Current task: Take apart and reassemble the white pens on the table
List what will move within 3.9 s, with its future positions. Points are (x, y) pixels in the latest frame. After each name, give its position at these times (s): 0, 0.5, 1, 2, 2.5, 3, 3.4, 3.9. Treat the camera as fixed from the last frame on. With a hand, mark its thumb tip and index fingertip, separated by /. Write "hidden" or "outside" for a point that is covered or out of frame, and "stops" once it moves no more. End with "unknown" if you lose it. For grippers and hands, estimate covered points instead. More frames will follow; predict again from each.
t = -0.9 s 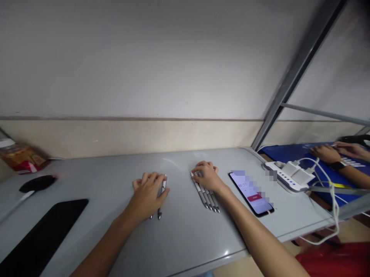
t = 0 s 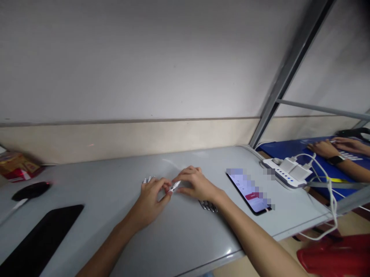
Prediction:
white pen with silver tip: (173, 188) (174, 181) (173, 181) (176, 181) (175, 178) (177, 175) (176, 175) (174, 179)
left hand: (169, 191)/(172, 188) (167, 185)/(168, 184) (160, 186)/(162, 193) (166, 186)/(166, 188) (163, 183)/(166, 186) (161, 183)/(167, 180) (161, 184)/(167, 181) (166, 184)/(167, 185)
right hand: (179, 191)/(173, 185) (182, 175)/(183, 190) (181, 180)/(179, 185) (182, 183)/(179, 178) (187, 177)/(184, 176) (191, 172)/(187, 169) (190, 172)/(186, 170) (184, 179)/(179, 176)

